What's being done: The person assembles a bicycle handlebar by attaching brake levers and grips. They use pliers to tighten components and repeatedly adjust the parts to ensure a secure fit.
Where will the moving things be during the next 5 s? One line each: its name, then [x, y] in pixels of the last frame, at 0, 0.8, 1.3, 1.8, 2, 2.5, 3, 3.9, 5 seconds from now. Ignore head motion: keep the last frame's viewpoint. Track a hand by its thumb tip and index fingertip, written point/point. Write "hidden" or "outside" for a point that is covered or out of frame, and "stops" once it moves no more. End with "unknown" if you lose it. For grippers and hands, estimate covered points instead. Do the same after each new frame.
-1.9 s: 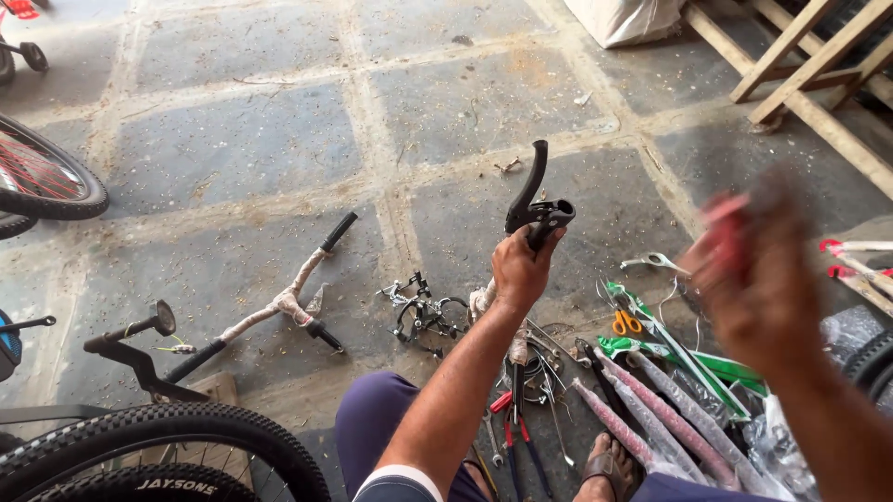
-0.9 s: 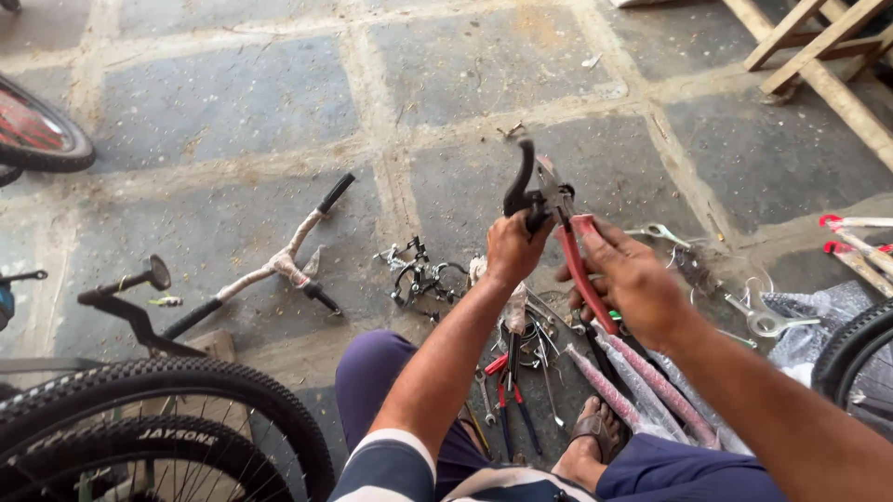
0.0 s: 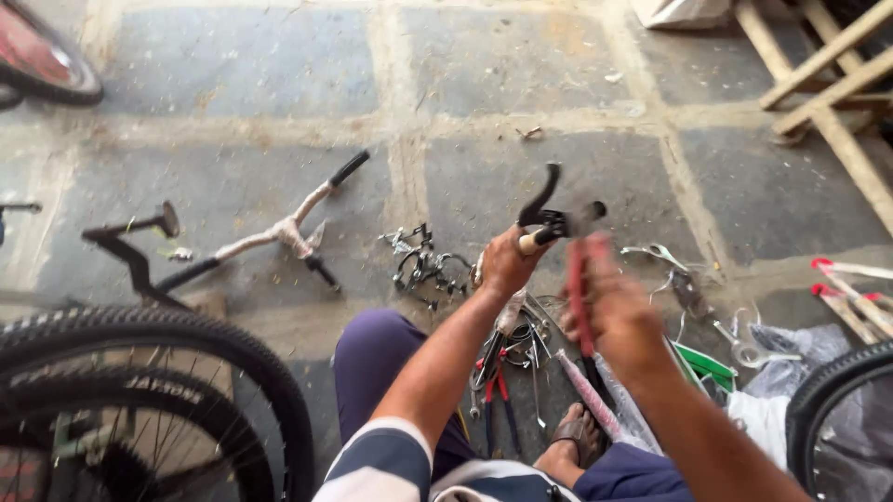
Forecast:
wrapped bicycle handlebar with stem: [505, 286] [506, 290] [508, 292] [503, 286] [499, 284] [510, 305] [512, 303] [494, 296] [506, 304]
black brake lever: [539, 205] [533, 209] [517, 220] [494, 218] [488, 212] [519, 236] [526, 241] hidden hidden
red-handled pliers: [580, 272] [563, 289] [546, 278] [549, 304] [558, 343] [510, 401] stops
black rubber grip: hidden hidden hidden hidden hidden hidden hidden [669, 382] [584, 364]
clear plastic wrapper: hidden hidden hidden hidden hidden hidden hidden [671, 384] [597, 349]
left hand: [551, 241]/[529, 239] [550, 242]/[538, 236] [545, 244]/[533, 243] [538, 235]/[524, 236] [534, 238]/[520, 240] [555, 269]/[545, 263] [559, 274]/[547, 266] [496, 343]/[511, 337] [606, 355]/[598, 351]
right hand: [609, 267]/[581, 274] [587, 279]/[573, 282] [592, 265]/[561, 271] [560, 317]/[541, 305] [556, 348]/[543, 355] [609, 296]/[625, 279] [648, 271]/[654, 272] [652, 394]/[654, 394] [580, 380]/[589, 352]

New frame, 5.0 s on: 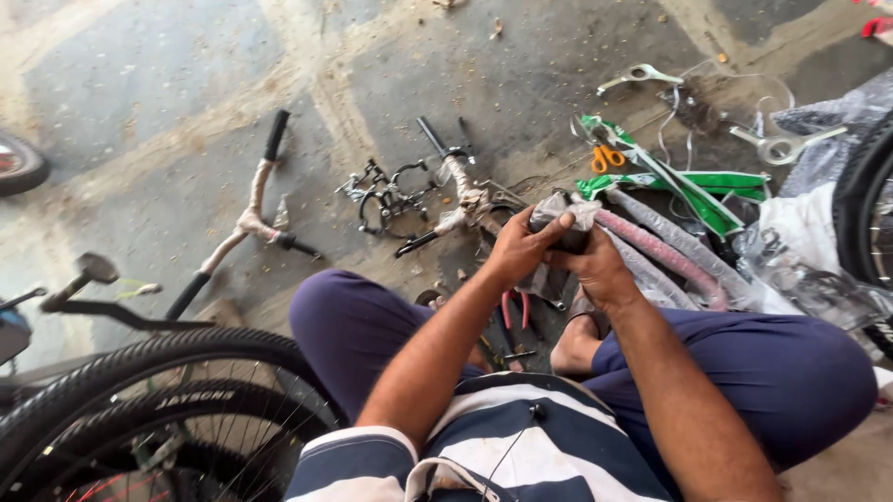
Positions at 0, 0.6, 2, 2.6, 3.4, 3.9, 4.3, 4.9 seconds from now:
black rubber grip: [561, 234] [579, 273] [619, 279] [560, 277] [566, 251] hidden hidden [567, 265]
black rubber grip: [551, 223] [498, 256] [559, 286] [522, 268] [557, 258] hidden hidden [558, 269]
clear plastic wrapper: [569, 215] [511, 217] [503, 272] [492, 242] [490, 254] [503, 250] [810, 387] hidden
left hand: [567, 220]/[566, 217] [471, 200]/[488, 206] [507, 256]/[512, 262] [495, 241]/[497, 233] [458, 240]/[467, 242] [531, 274]/[536, 251] [640, 337]/[637, 266] [559, 320]/[562, 303]
right hand: [550, 255]/[553, 223] [548, 289]/[557, 278] [601, 282]/[610, 264] [520, 281]/[521, 269] [546, 259]/[573, 243] [534, 282]/[534, 259] [853, 412]/[876, 402] [740, 415]/[744, 412]

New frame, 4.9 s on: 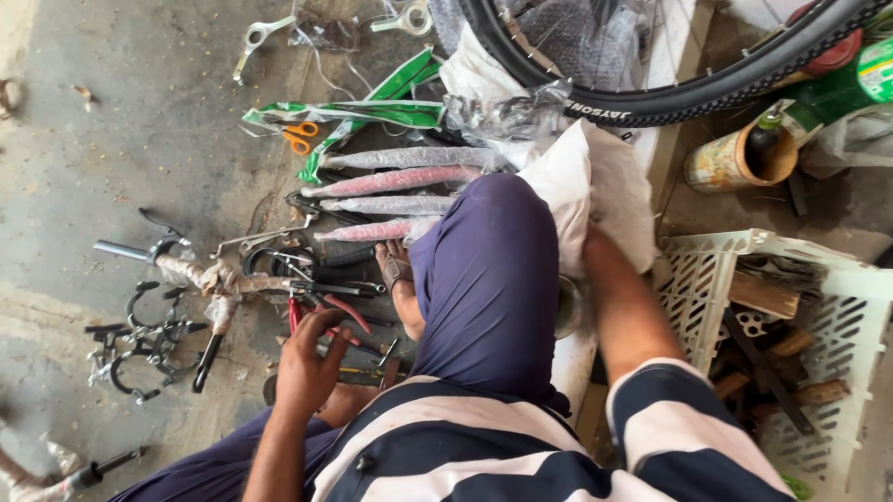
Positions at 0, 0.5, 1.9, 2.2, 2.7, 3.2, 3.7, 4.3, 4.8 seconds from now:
wrapped bicycle handlebar with stem: [220, 280] [220, 280] [190, 273] [109, 312] [39, 336] [45, 338] outside outside outside
black brake lever: hidden hidden [127, 227] [94, 275] outside outside outside outside outside
black rubber grip: [343, 252] [343, 252] [329, 244] [256, 239] [258, 230] [224, 262] [206, 243] [204, 254] [222, 239]
left hand: [347, 330]/[340, 313] [237, 287]/[234, 287] [231, 273]/[240, 264] [92, 337]/[108, 306] outside/[12, 275] outside outside outside outside
right hand: [557, 242]/[560, 235] [487, 205]/[490, 188] [336, 262]/[320, 226] [269, 240]/[250, 198] [262, 204]/[248, 184] [230, 264]/[215, 236] [197, 211]/[189, 227] [213, 221]/[187, 230] [232, 249]/[211, 215]

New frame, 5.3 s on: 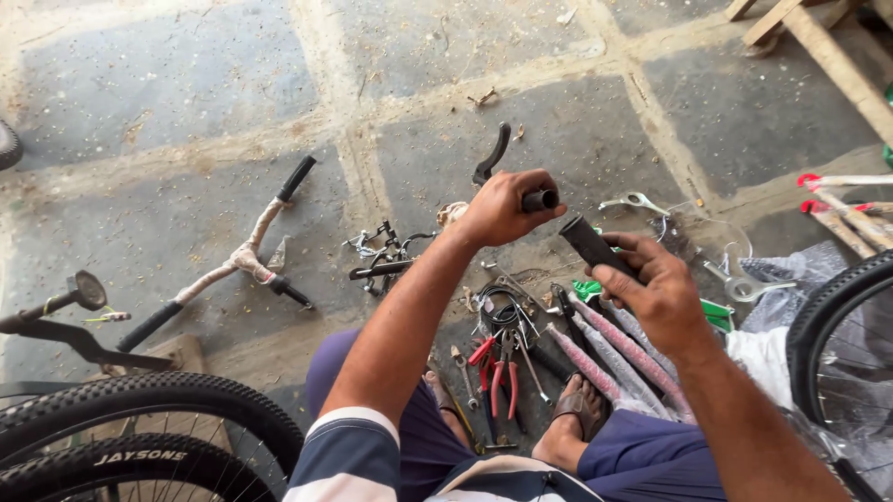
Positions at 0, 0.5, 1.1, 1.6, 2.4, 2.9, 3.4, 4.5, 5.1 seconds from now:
wrapped bicycle handlebar with stem: [455, 218] [455, 216] [457, 223] [457, 235] [463, 228] [464, 225] [459, 235] [460, 185] [455, 194]
black brake lever: [491, 160] [496, 159] [497, 164] [499, 193] [500, 183] [508, 179] [426, 152] [434, 125] [433, 128]
red-handled pliers: [504, 379] [504, 379] [504, 379] [504, 379] [504, 379] [504, 379] [504, 379] [775, 137] [779, 121]
black rubber grip: [600, 254] [602, 232] [595, 227] [613, 231] [622, 217] [568, 218] [515, 141] [534, 90] [524, 103]
left hand: [563, 212]/[548, 198] [560, 215]/[555, 195] [559, 211]/[560, 196] [568, 226]/[573, 212] [561, 224]/[577, 198] [570, 223]/[572, 190] [558, 145]/[540, 139] [562, 107]/[542, 114] [550, 119]/[532, 119]
right hand: [600, 271]/[604, 242] [607, 245]/[597, 221] [595, 246]/[601, 207] [612, 245]/[619, 221] [692, 178]/[653, 159] [548, 170]/[567, 177] [499, 325]/[524, 318] [724, 179]/[737, 156] [755, 61]/[786, 33]

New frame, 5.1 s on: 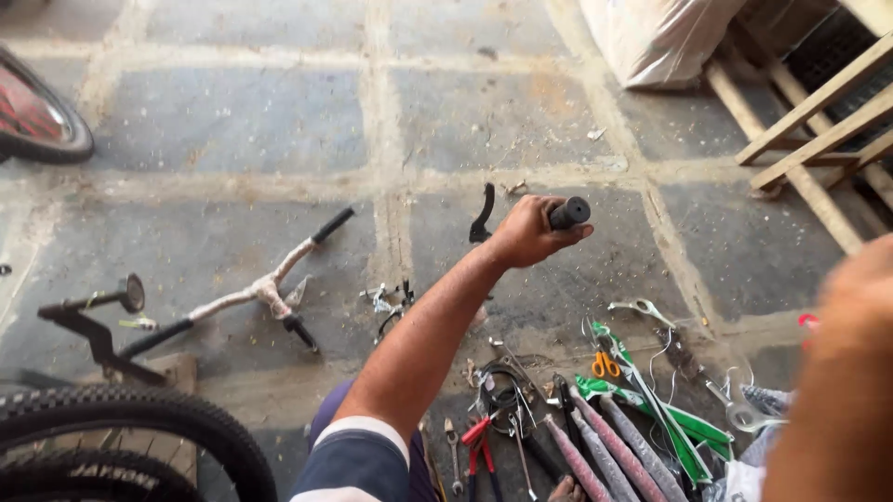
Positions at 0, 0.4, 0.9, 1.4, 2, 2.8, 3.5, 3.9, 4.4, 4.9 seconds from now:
wrapped bicycle handlebar with stem: [491, 279] [491, 282] [485, 309] [471, 316] [469, 307] [587, 379] [549, 432] [538, 415] [545, 422] [549, 388]
black brake lever: [483, 218] [490, 225] [499, 227] [492, 221] [479, 219] [534, 298] [554, 320] [540, 309] [544, 310] [495, 290]
red-handled pliers: [803, 282] [810, 273] [599, 258] [682, 253] [638, 268] [488, 491] stops
black rubber grip: [568, 213] [570, 230] [559, 246] [552, 239] [534, 240] [489, 256] [463, 280] [458, 284] [458, 287] [428, 292]
left hand: [590, 232]/[572, 228] [586, 252]/[573, 242] [576, 263]/[562, 247] [564, 266]/[544, 254] [549, 268]/[525, 256] [491, 235]/[503, 250] [550, 361]/[548, 343] [540, 340]/[533, 323] [539, 334]/[527, 315] [497, 334]/[497, 328]
right hand: [784, 229]/[812, 215] [741, 230]/[764, 221] [617, 269]/[632, 231] [638, 266]/[652, 226] [623, 290]/[640, 248] [573, 420]/[595, 398] [512, 422]/[525, 414] [509, 395]/[524, 394] [514, 407]/[530, 402] [520, 411]/[553, 384]

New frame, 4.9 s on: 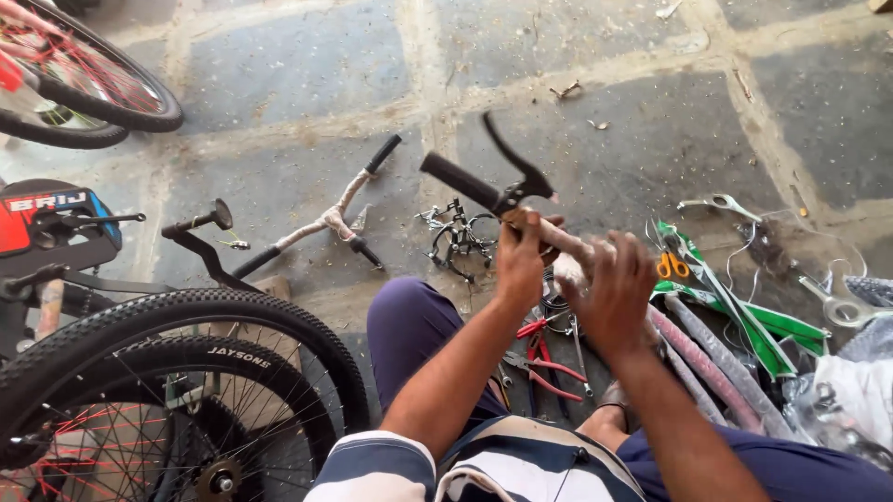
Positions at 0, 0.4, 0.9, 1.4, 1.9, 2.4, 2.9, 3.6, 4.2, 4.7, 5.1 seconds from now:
wrapped bicycle handlebar with stem: [586, 261] [609, 258] [580, 212] [574, 198] [566, 177] [529, 197] [528, 204] [532, 213] [530, 215] [527, 206] [541, 190]
black brake lever: [527, 174] [482, 213] hidden hidden hidden hidden hidden hidden hidden hidden hidden
black rubber grip: [460, 181] [457, 243] [643, 166] hidden hidden hidden hidden hidden hidden hidden hidden
black rubber grip: [601, 349] [601, 349] [601, 349] [601, 349] [628, 305] [682, 203] [670, 195] [652, 189] [626, 202] [641, 167] [583, 164]
left hand: [531, 215]/[534, 213] [506, 238]/[530, 237] [527, 182]/[530, 169] [629, 159]/[636, 158] [625, 148]/[610, 151] [629, 223]/[638, 186] [621, 220]/[616, 200] [618, 221]/[625, 208] [616, 224]/[625, 210] [611, 202]/[609, 199] [612, 192]/[607, 184]
right hand: [556, 282]/[589, 254] [651, 268]/[636, 262] [573, 205]/[579, 194] [602, 285]/[611, 287] [612, 318]/[615, 298] [668, 229]/[684, 192] [681, 228]/[681, 188] [654, 227]/[654, 186] [676, 205]/[675, 193] [585, 137]/[596, 131] [584, 103]/[605, 120]

